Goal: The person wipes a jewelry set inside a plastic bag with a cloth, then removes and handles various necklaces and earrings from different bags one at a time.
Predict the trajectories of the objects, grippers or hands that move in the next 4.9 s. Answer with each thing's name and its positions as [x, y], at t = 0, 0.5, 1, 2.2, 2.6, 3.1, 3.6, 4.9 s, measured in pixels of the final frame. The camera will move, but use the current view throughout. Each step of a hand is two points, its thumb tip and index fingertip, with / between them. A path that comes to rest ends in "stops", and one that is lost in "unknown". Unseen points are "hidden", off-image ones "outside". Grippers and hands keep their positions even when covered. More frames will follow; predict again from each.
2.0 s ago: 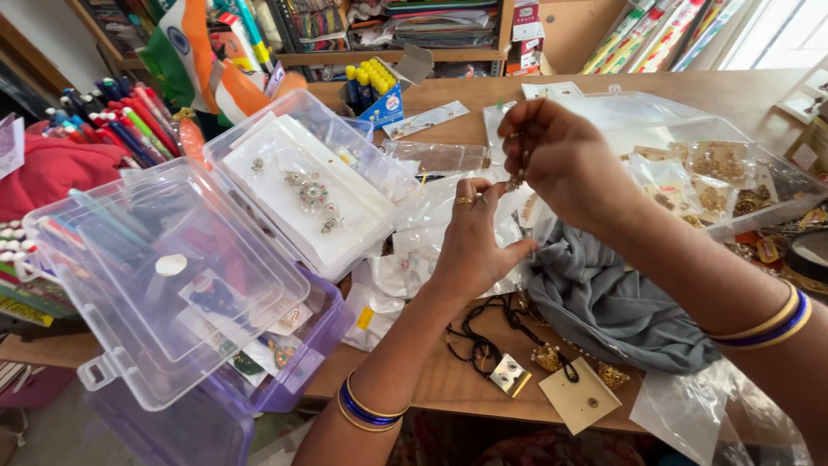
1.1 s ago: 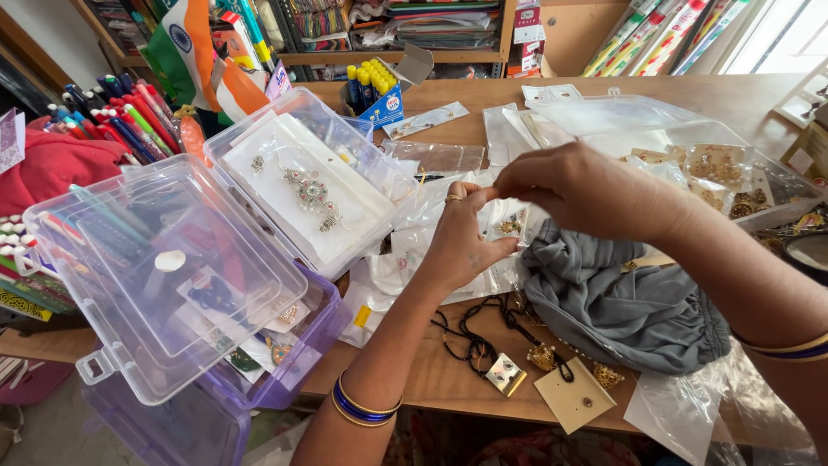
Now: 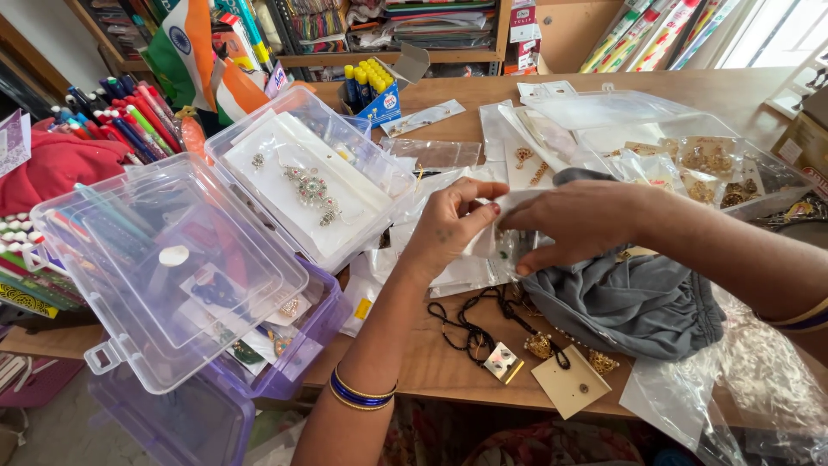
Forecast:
gold necklace with green stones: [507, 243] [509, 171] [508, 196] [510, 205] [495, 209] [503, 202] stops
clear plastic bag with wide white backing: [505, 238] [508, 176] [512, 218] [520, 220] [503, 210] [513, 210] [504, 210] [504, 203]
left hand: [497, 209]/[509, 194] [452, 171]/[445, 150] [476, 190]/[487, 173] [502, 215]/[494, 187] [482, 195]/[479, 180] [501, 210]/[499, 193] [492, 205]/[487, 192] [482, 197]/[486, 192]
right hand: [519, 277]/[499, 228] [537, 206]/[513, 151] [564, 183]/[522, 196] [553, 197]/[540, 190] [545, 236]/[531, 225] [543, 217]/[539, 202] [543, 241]/[526, 236] [566, 193]/[541, 198]

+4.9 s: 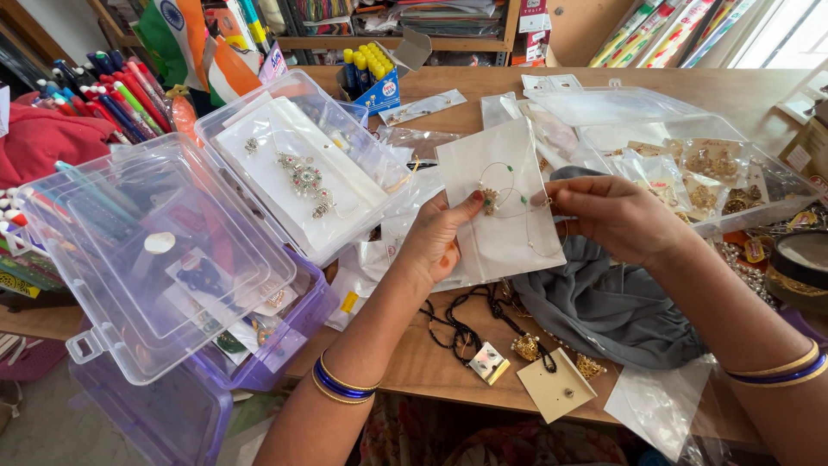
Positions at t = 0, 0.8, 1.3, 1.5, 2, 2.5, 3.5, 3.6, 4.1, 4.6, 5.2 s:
gold necklace with green stones: [499, 198] [491, 190] [495, 200] [496, 199] [505, 212] [505, 212] [508, 226] [509, 228] [528, 197] [528, 194] [520, 204]
clear plastic bag with wide white backing: [501, 202] [495, 196] [497, 199] [497, 199] [513, 208] [514, 208] [516, 227] [516, 228] [523, 224] [529, 224] [535, 238]
left hand: [479, 194]/[484, 189] [473, 190]/[476, 182] [476, 192]/[480, 186] [476, 192]/[479, 185] [493, 206]/[499, 196] [507, 235]/[497, 185] [508, 243]/[507, 198] [510, 243]/[507, 199] [511, 239]/[506, 196] [515, 245]/[517, 209] [522, 239]/[527, 229]
right hand: [565, 194]/[539, 198] [555, 205]/[546, 186] [543, 213]/[541, 200] [541, 209]/[540, 186] [536, 213]/[527, 200] [526, 219]/[521, 206] [529, 227]/[517, 220] [524, 225]/[515, 222] [529, 208]/[529, 200] [531, 201]/[545, 198] [528, 207]/[539, 204]

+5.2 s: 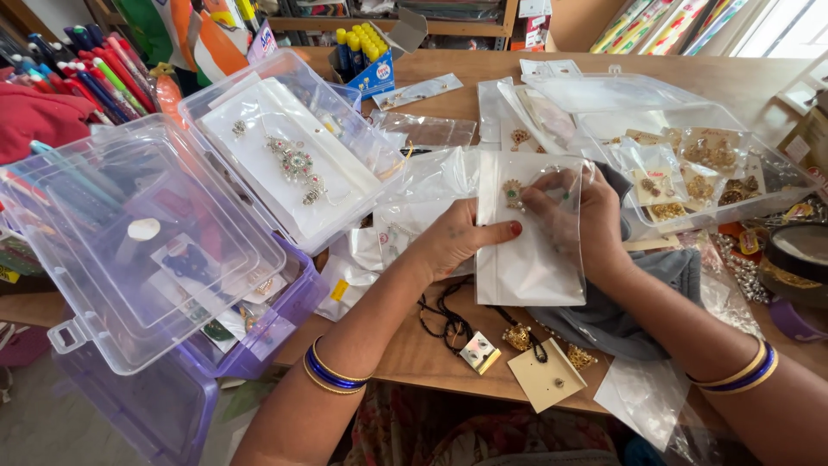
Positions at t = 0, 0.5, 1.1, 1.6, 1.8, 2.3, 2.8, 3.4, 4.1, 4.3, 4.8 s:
gold necklace with green stones: [516, 194] [505, 190] [479, 176] [479, 178] [484, 180] [487, 184] [512, 206] [509, 241] [513, 231] [512, 232] [511, 242]
clear plastic bag with wide white backing: [530, 229] [515, 229] [491, 203] [488, 188] [495, 185] [499, 184] [534, 204] [523, 228] [524, 224] [524, 228] [521, 231]
left hand: [518, 230]/[523, 219] [505, 205]/[510, 195] [476, 182]/[478, 173] [467, 175]/[466, 162] [472, 183]/[474, 167] [471, 187]/[478, 164] [417, 167]/[477, 154] [480, 212]/[499, 172] [485, 211]/[484, 130] [486, 210]/[485, 133] [491, 210]/[494, 145]
right hand: [524, 197]/[536, 194] [518, 199]/[531, 202] [531, 208]/[495, 237] [543, 182]/[535, 187] [563, 170]/[556, 173] [569, 166]/[559, 176] [600, 164]/[594, 170] [571, 179]/[564, 183] [570, 195]/[561, 164] [567, 213]/[551, 159] [557, 220]/[546, 168]

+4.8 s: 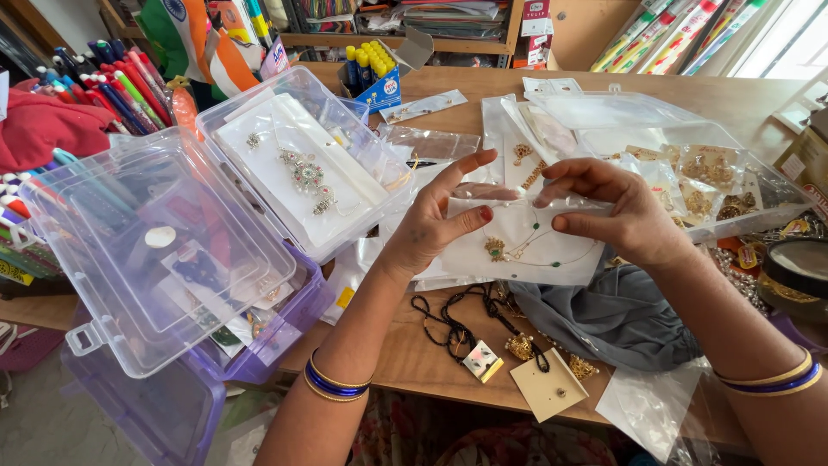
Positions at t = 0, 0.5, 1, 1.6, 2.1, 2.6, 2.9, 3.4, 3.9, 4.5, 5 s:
gold necklace with green stones: [514, 249] [513, 254] [516, 251] [515, 264] [520, 255] [518, 246] [521, 244] [501, 239] [534, 233] [525, 225] [393, 182]
clear plastic bag with wide white backing: [524, 238] [523, 244] [527, 241] [528, 254] [534, 243] [526, 238] [528, 236] [507, 233] [546, 225] [530, 226] [392, 179]
left hand: [495, 217]/[498, 154] [495, 212]/[498, 148] [488, 206]/[488, 161] [495, 208]/[491, 173] [487, 202]/[483, 172] [491, 199]/[486, 168] [475, 186]/[474, 157] [454, 176]/[464, 172] [481, 187]/[469, 211] [461, 157]/[449, 200] [307, 99]/[308, 118]
right hand: [559, 227]/[549, 177] [557, 225]/[540, 178] [595, 182]/[569, 177] [582, 202]/[566, 195] [602, 168]/[600, 153] [580, 177]/[574, 172] [583, 174]/[578, 167] [566, 199]/[565, 199] [591, 168]/[592, 175] [597, 180]/[590, 186] [469, 154]/[466, 154]

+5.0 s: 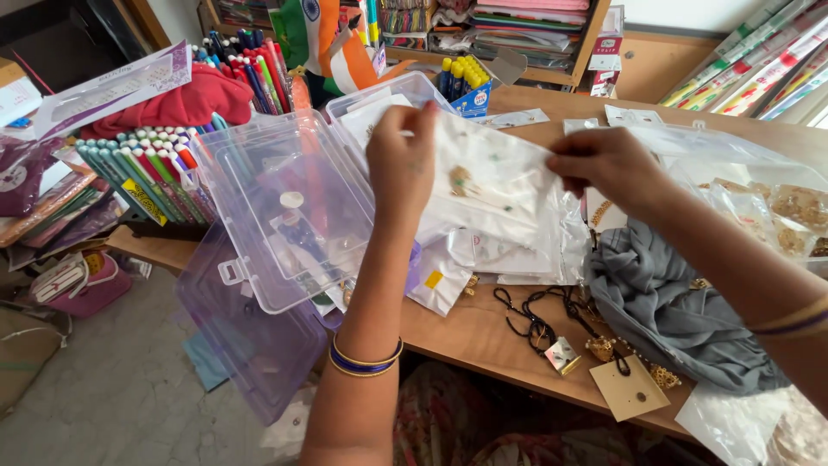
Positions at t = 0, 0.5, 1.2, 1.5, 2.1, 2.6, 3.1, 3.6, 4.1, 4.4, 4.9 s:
gold necklace with green stones: [474, 185] [440, 176] [396, 165] stops
clear plastic bag with wide white backing: [486, 177] [399, 155] [399, 173] stops
narrow white jewelry packet: [512, 119] [512, 119] [512, 119] [476, 125] [509, 125] [537, 203] [540, 194] [551, 181] [549, 226] [554, 248] [585, 232]
grey cloth: [673, 308] [673, 308] [673, 308] [673, 308] [673, 308] [673, 308] [656, 293] [652, 271] [660, 268] [659, 274] [663, 287]
left hand: [433, 102]/[426, 119] [418, 143]/[399, 125] [547, 214]/[549, 207] [539, 200]/[539, 187] [520, 171]/[551, 189] [544, 201]/[558, 183] [513, 172]/[554, 177] [518, 182]/[569, 178] [531, 184]/[570, 173] [550, 201]/[579, 202] [578, 225]/[595, 219]
right hand: [554, 162]/[548, 164] [462, 162]/[473, 153] [519, 142]/[517, 141] [492, 146]/[485, 128] [555, 124]/[546, 117] [566, 220]/[571, 190] [602, 226]/[624, 201] [548, 273]/[535, 267] [534, 257]/[533, 243] [557, 210]/[563, 190] [604, 181]/[614, 169]

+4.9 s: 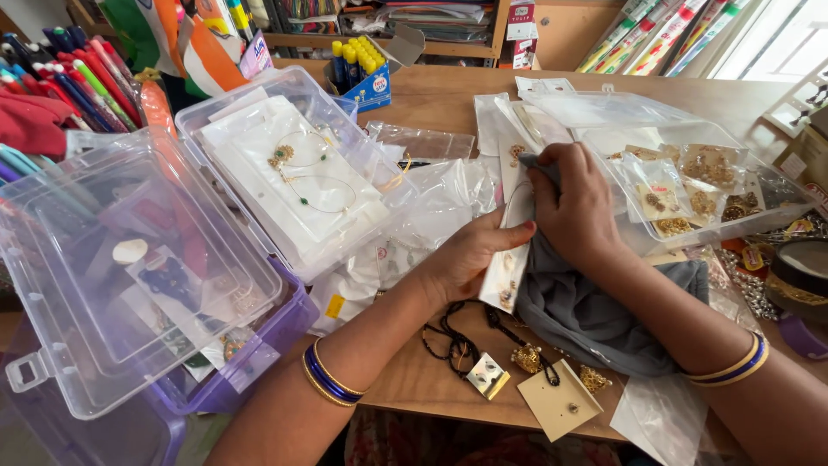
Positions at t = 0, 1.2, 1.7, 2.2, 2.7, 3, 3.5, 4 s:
narrow white jewelry packet: [514, 243] [515, 212] [509, 208] [512, 210] [513, 201] [501, 204] [535, 215] [517, 188]
grey cloth: [605, 300] [592, 296] stops
left hand: [513, 223]/[532, 214] [484, 161]/[537, 163] [470, 161]/[529, 162] [477, 163]/[529, 173] [478, 160]/[539, 167] [466, 160]/[523, 168] [537, 190]/[550, 163] [514, 165]/[534, 155]
right hand: [537, 172]/[546, 158] [520, 177]/[521, 164] [520, 178]/[526, 167] [521, 183]/[522, 171] [517, 207]/[516, 194] [497, 207]/[500, 199] [570, 141]/[574, 138] [537, 171]/[541, 162]

